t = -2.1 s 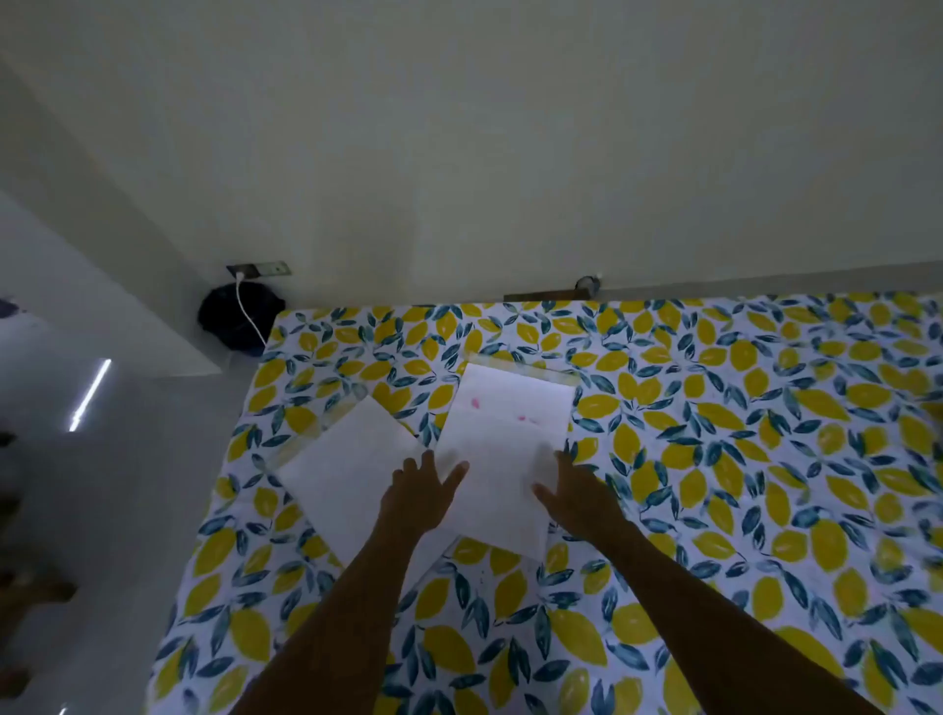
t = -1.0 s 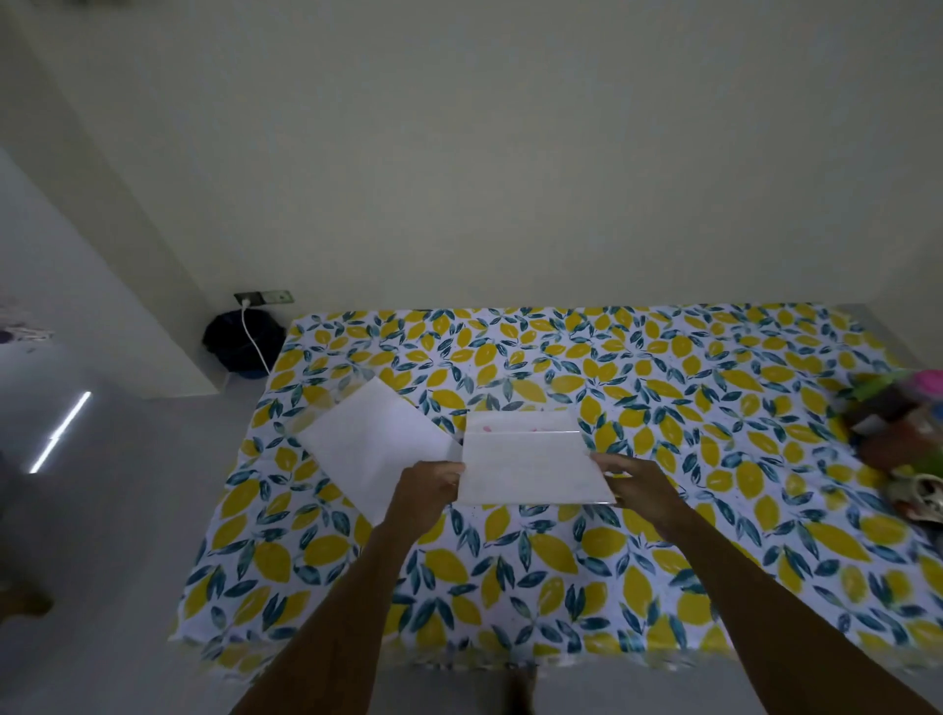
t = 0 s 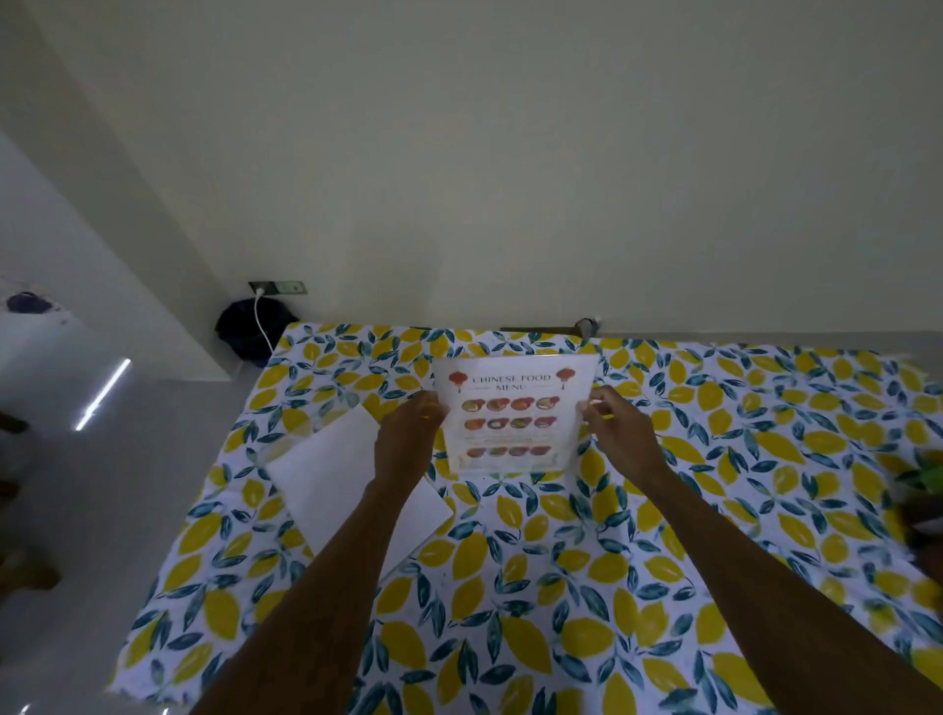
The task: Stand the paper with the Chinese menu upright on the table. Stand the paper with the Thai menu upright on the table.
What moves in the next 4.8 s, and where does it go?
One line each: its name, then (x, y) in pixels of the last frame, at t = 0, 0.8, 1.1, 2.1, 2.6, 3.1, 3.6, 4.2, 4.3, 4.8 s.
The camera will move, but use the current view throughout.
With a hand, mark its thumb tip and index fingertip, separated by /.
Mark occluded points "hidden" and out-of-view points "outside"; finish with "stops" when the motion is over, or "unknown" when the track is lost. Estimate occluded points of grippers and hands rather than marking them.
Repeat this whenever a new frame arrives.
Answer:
Thai food menu stand: (342, 486) (342, 486) (342, 486) (342, 486) (344, 506) (347, 533) (344, 515) (347, 417) (349, 411) (349, 400)
left hand: (443, 406)/(439, 414) (447, 388)/(444, 388) (437, 401)/(435, 388) (309, 525)/(289, 520) (290, 514)/(285, 506) (270, 546)/(283, 518) (252, 528)/(273, 501) (288, 421)/(290, 424) (291, 418)/(297, 414) (295, 407)/(298, 406)
right hand: (583, 401)/(584, 405) (577, 398)/(579, 401) (576, 403)/(592, 421) (383, 492)/(393, 474) (405, 493)/(398, 484) (420, 535)/(415, 515) (423, 528)/(406, 505) (414, 412)/(421, 431) (414, 409)/(423, 428) (419, 402)/(416, 418)

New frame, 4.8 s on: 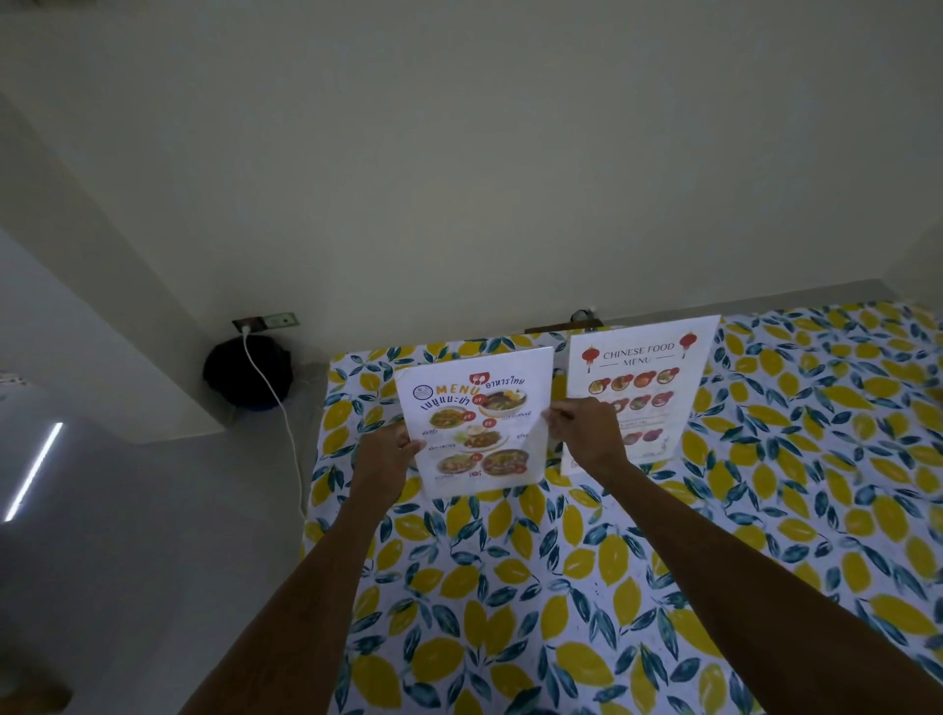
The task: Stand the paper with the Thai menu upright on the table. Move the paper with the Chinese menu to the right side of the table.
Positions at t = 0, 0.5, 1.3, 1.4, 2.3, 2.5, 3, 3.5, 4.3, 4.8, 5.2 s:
Chinese food menu stand: (635, 394) (635, 394) (635, 394) (635, 394) (627, 394) (637, 388) (753, 349) (942, 265) (911, 265) (899, 265) (897, 265)
left hand: (421, 440)/(421, 439) (420, 439)/(415, 439) (451, 465)/(424, 456) (488, 470)/(463, 456) (593, 421)/(565, 415) (603, 414)/(577, 409) (727, 373)/(708, 361) (923, 289)/(905, 286) (904, 277)/(890, 275) (900, 283)/(878, 280) (930, 275)/(890, 260)
right hand: (549, 412)/(550, 429) (549, 412)/(549, 424) (572, 451)/(572, 429) (604, 460)/(603, 436) (687, 408)/(689, 403) (697, 401)/(706, 405) (840, 365)/(843, 365) outside outside outside outside

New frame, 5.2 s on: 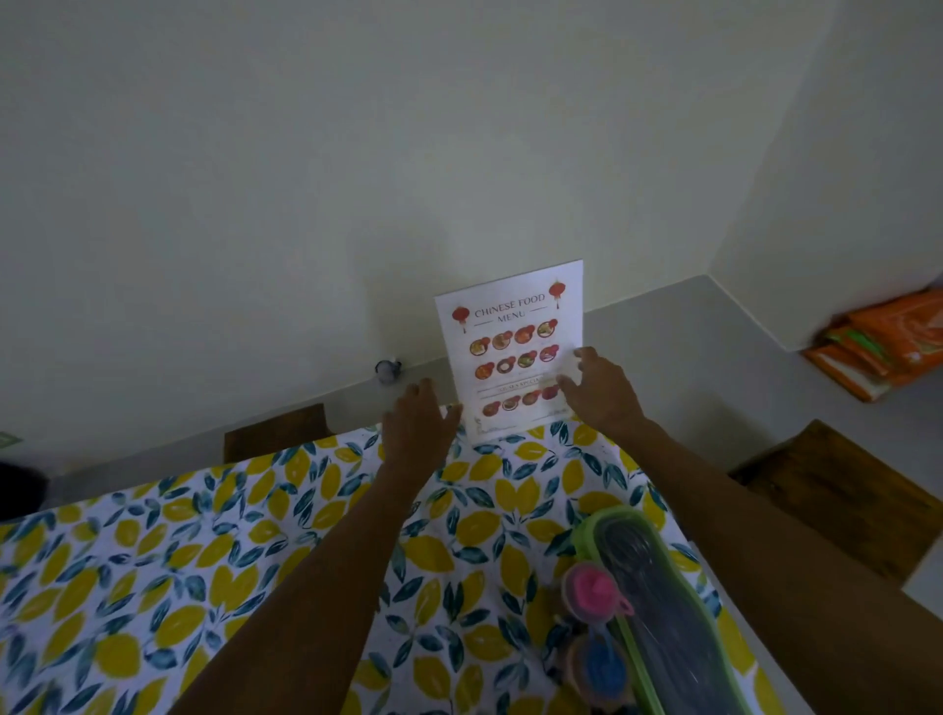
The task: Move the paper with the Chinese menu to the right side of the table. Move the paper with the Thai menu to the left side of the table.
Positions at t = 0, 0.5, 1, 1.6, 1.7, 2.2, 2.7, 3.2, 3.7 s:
left hand: (457, 406)/(424, 384) (211, 603)/(176, 554) outside outside outside outside outside outside outside
right hand: (555, 379)/(573, 357) (292, 565)/(319, 498) outside outside outside outside outside outside outside

